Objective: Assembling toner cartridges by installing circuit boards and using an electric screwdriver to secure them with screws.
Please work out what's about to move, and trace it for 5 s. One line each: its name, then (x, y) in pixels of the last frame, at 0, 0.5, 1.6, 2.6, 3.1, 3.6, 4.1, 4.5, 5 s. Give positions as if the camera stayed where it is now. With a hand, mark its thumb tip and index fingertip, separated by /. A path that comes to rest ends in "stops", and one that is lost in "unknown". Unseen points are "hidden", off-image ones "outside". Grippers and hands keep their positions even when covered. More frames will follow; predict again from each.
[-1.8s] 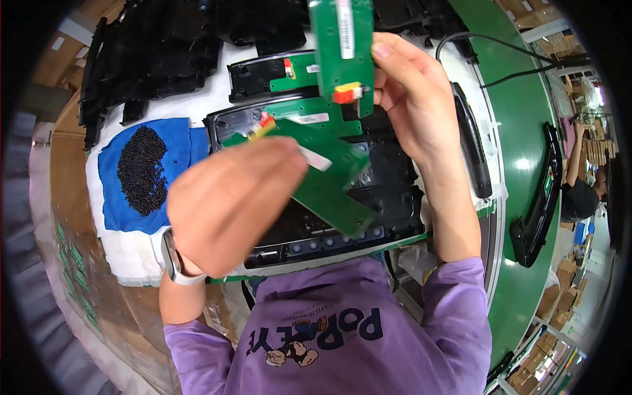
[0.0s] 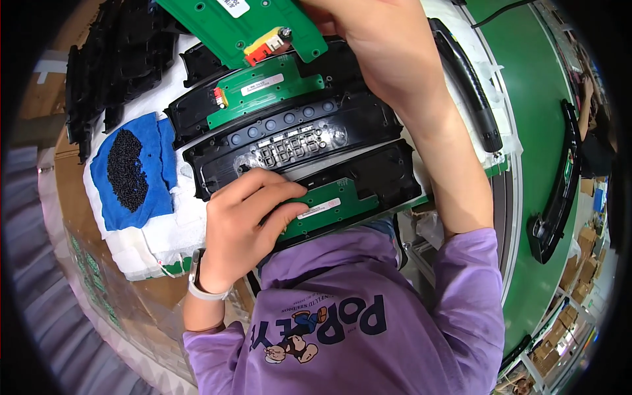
green circuit board: (247, 22) (240, 26) (188, 51) (270, 165) (280, 129) (294, 127) (282, 136) stops
black electric screwdriver: (468, 85) (468, 85) (468, 85) (468, 85) (468, 85) (468, 85) (468, 85) (459, 63) (516, 98)
left hand: (300, 208)/(297, 190) (298, 224)/(309, 204) (200, 161)/(163, 113) (252, 212)/(257, 192) (273, 166)/(271, 164) (275, 170)/(284, 145) (167, 162)/(160, 148) (129, 167)/(125, 170) (103, 162)/(111, 151)
right hand: outside outside (257, 26)/(250, 29) (300, 37)/(307, 40) (314, 33)/(317, 38) (321, 33)/(326, 35) (463, 64)/(474, 48) (461, 84)/(478, 66) (504, 103)/(516, 74)

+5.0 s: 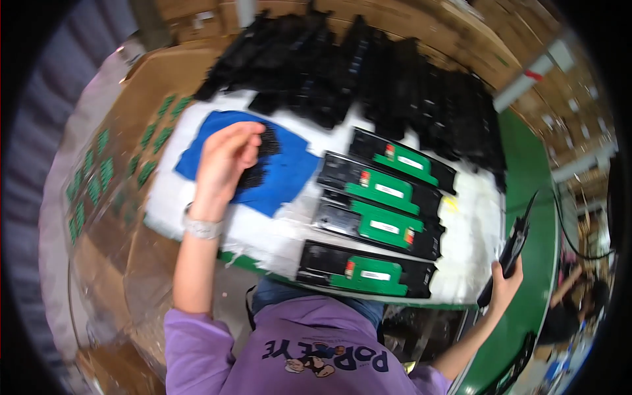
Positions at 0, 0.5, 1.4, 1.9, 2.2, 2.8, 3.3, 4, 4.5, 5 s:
black electric screwdriver: (506, 262) (544, 160) (487, 129) (457, 102) (452, 99) (434, 98) (484, 121) (474, 122) (465, 108) (458, 105)
pinch of small black screws: hidden (401, 168) (386, 178) hidden hidden hidden (380, 162) (376, 167) hidden hidden
left hand: (248, 130)/(260, 131) (392, 154)/(398, 166) (379, 179)/(381, 179) (362, 150)/(364, 148) (359, 143)/(361, 142) (353, 139)/(353, 142) (376, 164)/(378, 164) (376, 170)/(378, 164) (345, 134)/(355, 133) (358, 141)/(365, 156)
right hand: (497, 263)/(512, 247) (570, 168)/(534, 104) (500, 105)/(486, 96) (434, 89)/(437, 85) (426, 88)/(429, 85) (408, 95)/(413, 92) (498, 103)/(486, 90) (488, 98)/(476, 101) (442, 99)/(441, 95) (434, 97)/(437, 108)

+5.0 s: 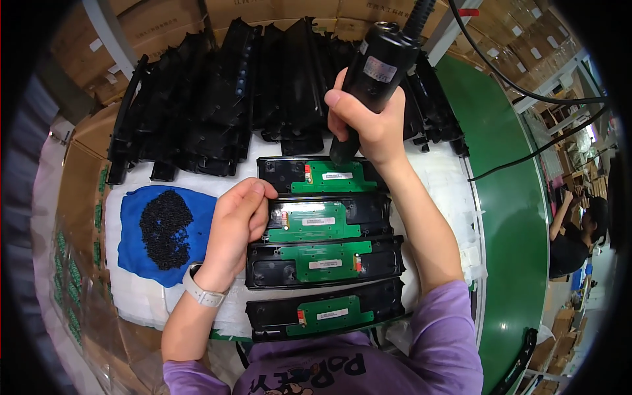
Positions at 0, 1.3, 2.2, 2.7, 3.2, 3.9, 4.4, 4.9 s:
black electric screwdriver: (368, 91) (400, 124) (355, 113) (414, 129) (401, 126) (322, 125) (318, 133) (411, 131)
left hand: (259, 183)/(274, 195) (289, 206)/(294, 206) (263, 187)/(275, 191) (281, 199)/(288, 204) (289, 208)/(290, 203) (232, 169)/(246, 170) (252, 175)/(258, 179) (280, 197)/(282, 199)
right hand: (328, 95)/(339, 107) (416, 81)/(392, 83) (303, 141)/(316, 129) (437, 93)/(411, 82) (412, 90)/(378, 82) (269, 151)/(280, 128) (266, 167)/(273, 144) (454, 100)/(408, 74)

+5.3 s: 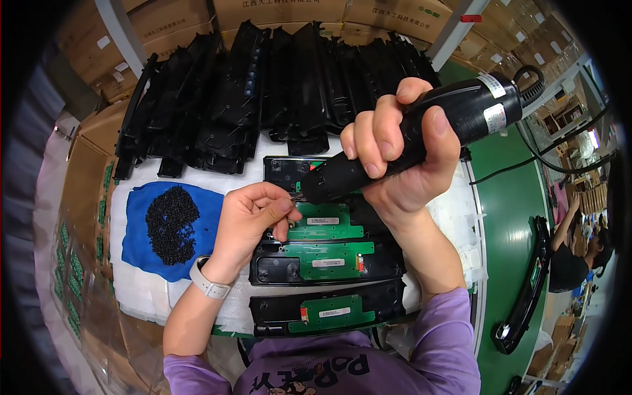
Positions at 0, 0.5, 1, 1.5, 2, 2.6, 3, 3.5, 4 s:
black electric screwdriver: (412, 133) (410, 135) (380, 153) (394, 147) (437, 153) (413, 166) (416, 172) (411, 159) (415, 100)
pinch of small black screws: (294, 199) hidden hidden hidden (303, 210) (312, 211) (312, 209) (316, 218) hidden
left hand: (289, 200)/(292, 201) (255, 174)/(270, 173) (249, 173)/(264, 184) (289, 201)/(287, 208) (298, 208)/(297, 212) (306, 211)/(304, 218) (302, 207)/(306, 218) (313, 225)/(316, 214) (182, 213)/(170, 210)

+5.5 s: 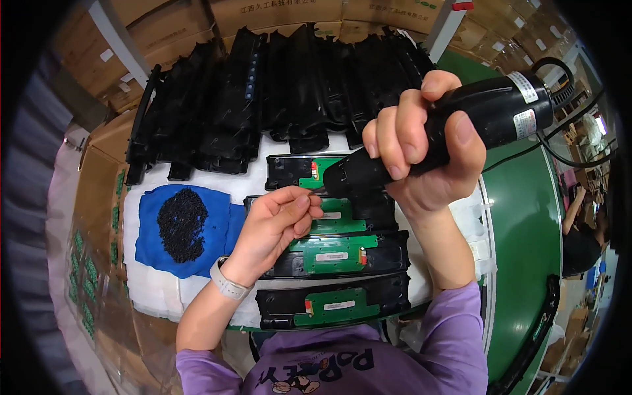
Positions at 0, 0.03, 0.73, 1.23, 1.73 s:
black electric screwdriver: (439, 133) (438, 133) (421, 137) (423, 111) (399, 111)
left hand: (304, 197)/(317, 197) (304, 198)/(317, 197) (301, 205)/(311, 199) (299, 208)/(301, 206) (284, 199)/(288, 190)
right hand: (462, 117)/(432, 79) (459, 120)/(429, 80) (433, 105)/(410, 84) (395, 105)/(385, 93) (359, 122)/(366, 114)

